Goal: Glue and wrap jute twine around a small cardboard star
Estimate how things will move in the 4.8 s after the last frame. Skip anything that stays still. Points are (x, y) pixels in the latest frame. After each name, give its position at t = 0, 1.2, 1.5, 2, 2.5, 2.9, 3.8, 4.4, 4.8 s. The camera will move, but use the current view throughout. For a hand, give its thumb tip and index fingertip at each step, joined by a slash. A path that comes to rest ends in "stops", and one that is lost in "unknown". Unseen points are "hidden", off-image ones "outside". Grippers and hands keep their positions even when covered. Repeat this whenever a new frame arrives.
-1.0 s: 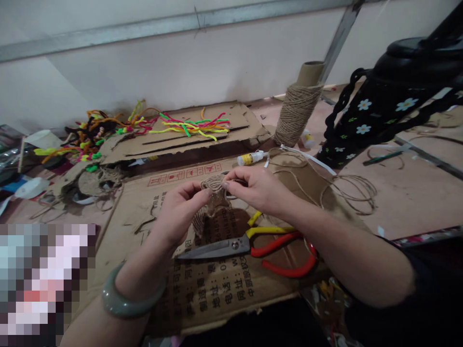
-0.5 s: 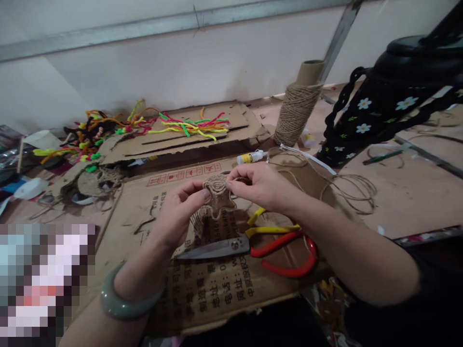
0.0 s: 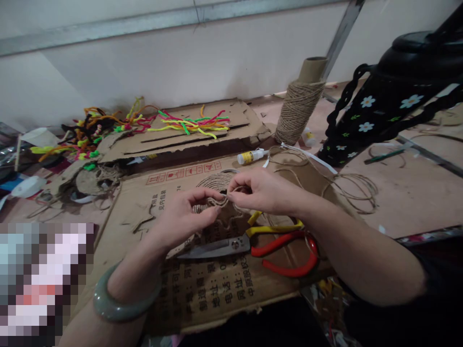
left hand: (221, 208)/(223, 202) (223, 206)/(222, 206) (226, 211)/(224, 210) (217, 197)/(213, 198) (213, 188)/(209, 190) (214, 188)/(211, 189) (222, 202)/(220, 203) (224, 206)/(225, 206) (219, 198)/(215, 200)
right hand: (234, 197)/(231, 203) (231, 199)/(226, 201) (232, 203)/(227, 207) (226, 183)/(219, 179) (219, 192)/(212, 188) (220, 193)/(211, 189) (222, 187)/(216, 189) (224, 193)/(222, 197) (222, 183)/(214, 183)

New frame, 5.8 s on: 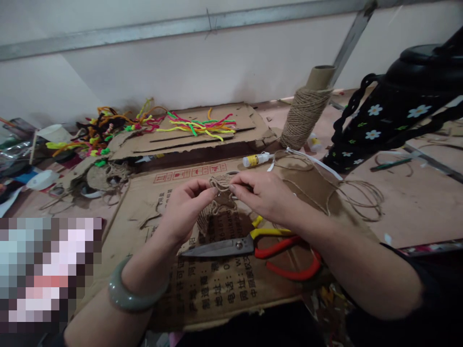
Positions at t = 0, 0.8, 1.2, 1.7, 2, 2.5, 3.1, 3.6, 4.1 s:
left hand: (221, 188)/(216, 192) (227, 209)/(230, 200) (224, 204)/(227, 202) (225, 203)/(229, 191) (225, 202)/(228, 201) (223, 203)/(226, 203) (220, 198)/(220, 197) (223, 197)/(222, 198) (225, 195)/(225, 200)
right hand: (232, 187)/(231, 193) (240, 201)/(239, 208) (232, 195)/(235, 204) (237, 195)/(237, 204) (237, 196)/(235, 202) (237, 196)/(236, 204) (233, 190)/(225, 192) (232, 192)/(227, 195) (234, 196)/(229, 201)

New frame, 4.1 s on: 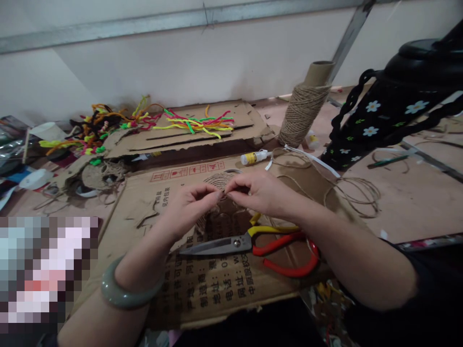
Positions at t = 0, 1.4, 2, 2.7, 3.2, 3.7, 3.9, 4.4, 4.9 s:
left hand: (223, 193)/(223, 198) (220, 193)/(218, 197) (219, 193)/(216, 196) (227, 202)/(222, 204) (228, 199)/(224, 200) (228, 198)/(225, 197) (227, 198)/(224, 198) (228, 197)/(223, 198) (231, 202)/(227, 202)
right hand: (231, 194)/(226, 199) (236, 184)/(236, 188) (234, 184)/(234, 188) (227, 196)/(227, 199) (231, 196)/(230, 200) (228, 192)/(229, 196) stops

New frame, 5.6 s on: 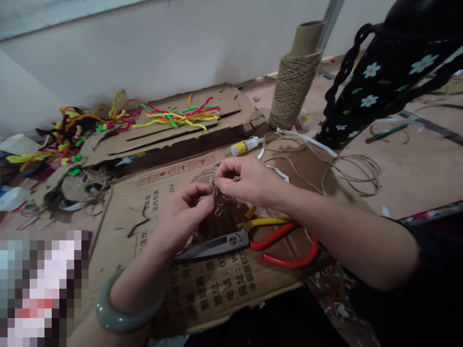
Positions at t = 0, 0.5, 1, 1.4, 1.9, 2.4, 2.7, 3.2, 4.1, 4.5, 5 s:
twine-wrapped cardboard star: (214, 189) (212, 188) (211, 189) (212, 188) (211, 191) (212, 191) (212, 191) (213, 192) (214, 190) (214, 189) (221, 182)
left hand: (223, 201)/(217, 195) (218, 197)/(215, 199) (216, 192)/(214, 195) (212, 191)/(209, 192) (214, 199)/(213, 199) (213, 195)/(216, 198) (213, 192)/(212, 192) (214, 196)/(212, 196) (205, 188)/(202, 190) (205, 187)/(205, 191) (211, 193)/(209, 193)
right hand: (219, 183)/(219, 187) (218, 184)/(218, 188) (215, 188)/(216, 192) (214, 174)/(213, 183) (215, 187)/(208, 190) (218, 188)/(214, 188) (220, 181)/(217, 173) (217, 184)/(214, 176) (218, 175)/(222, 167) (219, 175)/(223, 166) (224, 161)/(230, 151)

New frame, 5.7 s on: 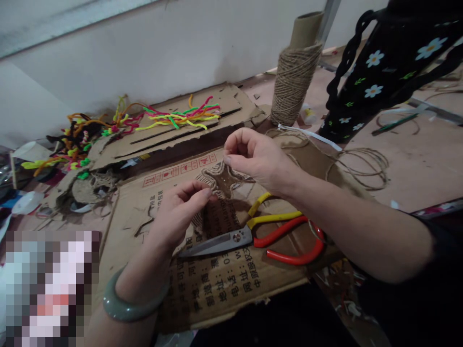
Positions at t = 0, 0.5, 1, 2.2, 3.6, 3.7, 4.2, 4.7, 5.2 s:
twine-wrapped cardboard star: (221, 180) (221, 180) (221, 178) (217, 189) (206, 185) (206, 186) (208, 184) (208, 187) (208, 188)
left hand: (216, 189)/(216, 196) (217, 191)/(215, 192) (224, 194)/(224, 196) (207, 182)/(208, 181) (201, 181)/(197, 185) (203, 181)/(199, 186) (206, 182)/(203, 187) (198, 179)/(198, 182) (202, 184)/(199, 185)
right hand: (225, 161)/(229, 151) (224, 159)/(228, 151) (224, 157)/(229, 146) (218, 173)/(220, 161) (212, 184)/(213, 182) (213, 185)/(212, 184) (218, 184)/(219, 188) (221, 185)/(221, 191) (220, 189)/(219, 193)

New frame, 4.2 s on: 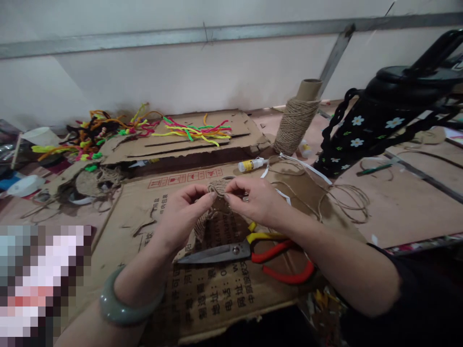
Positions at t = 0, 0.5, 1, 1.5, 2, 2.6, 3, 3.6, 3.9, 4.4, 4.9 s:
right hand: (227, 196)/(227, 200) (230, 198)/(229, 203) (228, 201)/(226, 204) (228, 200)/(227, 203) (229, 198)/(229, 201) (228, 200)/(228, 203) (229, 196)/(229, 199) (229, 197)/(229, 200) (229, 200)/(228, 203) (228, 201)/(228, 204) (224, 190)/(220, 193)

